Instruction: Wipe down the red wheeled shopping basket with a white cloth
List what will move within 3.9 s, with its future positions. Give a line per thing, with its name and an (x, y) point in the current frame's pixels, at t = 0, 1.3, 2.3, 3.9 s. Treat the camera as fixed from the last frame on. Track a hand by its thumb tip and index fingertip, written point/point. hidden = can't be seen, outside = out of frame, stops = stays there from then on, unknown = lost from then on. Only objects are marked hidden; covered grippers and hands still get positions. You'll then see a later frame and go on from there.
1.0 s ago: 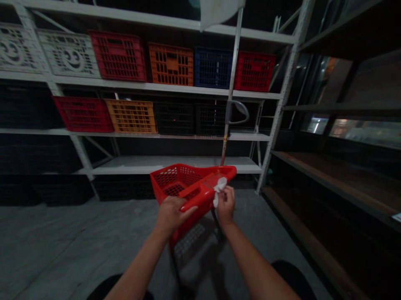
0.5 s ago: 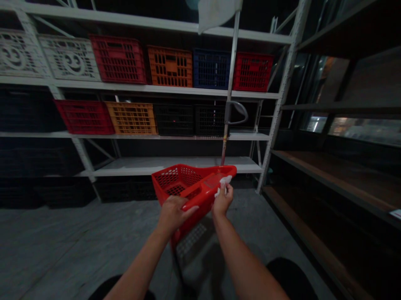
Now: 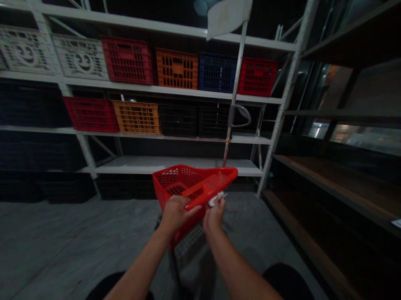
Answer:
white cloth: (216, 199) (205, 182) (200, 186) (210, 202)
left hand: (196, 206)/(191, 205) (176, 205)/(173, 195) (187, 191)/(181, 184) (182, 190)/(180, 182)
right hand: (215, 199)/(212, 195) (214, 187)/(206, 182) (202, 179)/(202, 185) (214, 206)/(213, 207)

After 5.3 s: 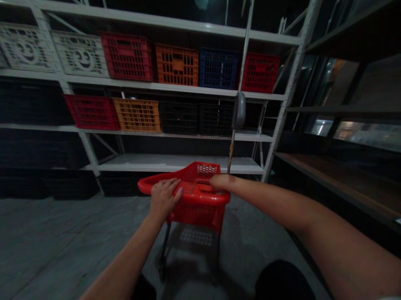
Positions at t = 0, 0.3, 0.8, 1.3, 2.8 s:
red wheeled shopping basket: (193, 198) (193, 197) (194, 200) (198, 198) (208, 203)
white cloth: hidden (218, 189) (223, 196) (221, 194) (201, 203)
left hand: (181, 189)/(180, 181) (182, 186)/(180, 179) (174, 188)/(177, 180) (181, 190)/(183, 181) (176, 199)/(178, 202)
right hand: (211, 188)/(212, 189) (223, 189)/(221, 192) (226, 201)/(223, 198) (223, 195)/(220, 195) (204, 198)/(200, 197)

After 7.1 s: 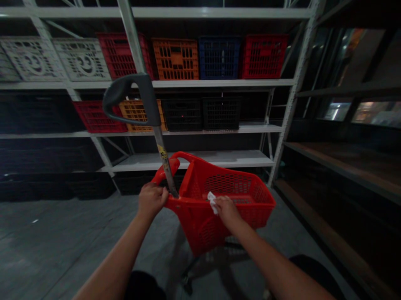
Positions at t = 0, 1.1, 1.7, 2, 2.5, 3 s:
red wheeled shopping basket: (216, 204) (217, 207) (217, 205) (219, 202) (225, 207) (223, 213)
white cloth: (212, 202) (219, 206) (266, 199) (244, 194) (216, 217) (216, 262)
left hand: (166, 189)/(164, 196) (165, 186)/(160, 192) (166, 185)/(162, 190) (173, 185)/(169, 191) (182, 201)/(179, 189) (217, 249)/(219, 253)
right hand: (212, 204)/(209, 206) (220, 206)/(216, 201) (272, 205)/(264, 198) (237, 200)/(231, 194) (219, 214)/(213, 207) (228, 231)/(227, 225)

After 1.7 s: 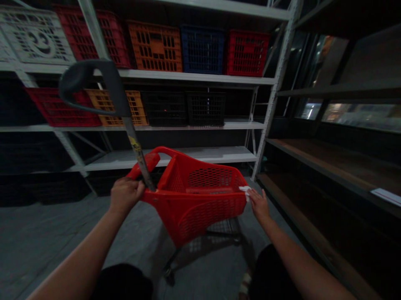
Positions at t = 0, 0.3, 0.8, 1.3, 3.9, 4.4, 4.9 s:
white cloth: (246, 192) (225, 188) (194, 211) (194, 254) hidden hidden (229, 222)
left hand: (143, 182)/(139, 188) (150, 182)/(147, 189) (158, 197)/(156, 186) (195, 243)/(197, 246) unknown
right hand: (251, 198)/(244, 192) (218, 194)/(213, 189) (197, 209)/(191, 202) (206, 224)/(206, 219) unknown

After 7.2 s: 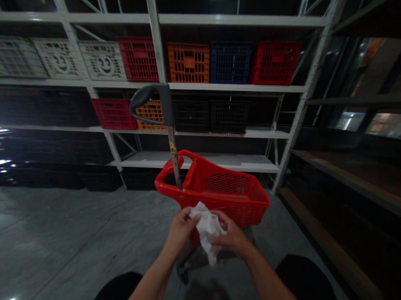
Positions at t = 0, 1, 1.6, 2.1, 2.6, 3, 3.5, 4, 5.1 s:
white cloth: (207, 228) (202, 218) (206, 215) (209, 185) (202, 195) (201, 196) (209, 194) (198, 192) (201, 195)
left hand: (202, 215)/(201, 212) (204, 225)/(202, 216) (204, 222)/(207, 222) (175, 193)/(178, 188) (174, 182)/(173, 187) (174, 181)/(173, 187) (172, 178)/(169, 184) (171, 178)/(169, 183) (166, 177)/(166, 183)
right hand: (213, 242)/(209, 216) (219, 226)/(216, 223) (205, 229)/(205, 219) (212, 190)/(207, 188) (203, 193)/(202, 194) (202, 196)/(199, 193) (209, 195)/(206, 196) (202, 192)/(198, 194) (204, 195)/(201, 196)

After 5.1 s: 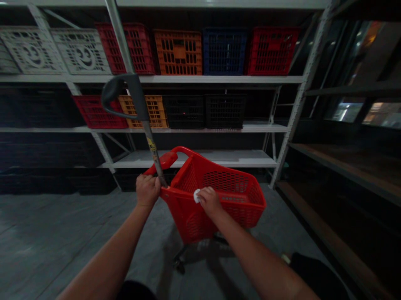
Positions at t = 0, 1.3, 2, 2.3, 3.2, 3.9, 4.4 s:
red wheeled shopping basket: (210, 197) (205, 198) (201, 198) (198, 197) (197, 193) (196, 194) (195, 196)
white cloth: (197, 196) (230, 205) (232, 212) (220, 209) (234, 213) (238, 203) (235, 211)
left hand: (158, 179)/(158, 185) (150, 177)/(151, 177) (194, 195)/(191, 197) (194, 193)/(191, 195) (223, 208)/(222, 210) (214, 208)/(215, 211) (211, 212)/(212, 217)
right hand: (201, 196)/(197, 198) (238, 208)/(233, 207) (239, 215)/(235, 214) (228, 212)/(224, 211) (241, 215)/(237, 216) (244, 206)/(239, 205) (241, 213)/(236, 210)

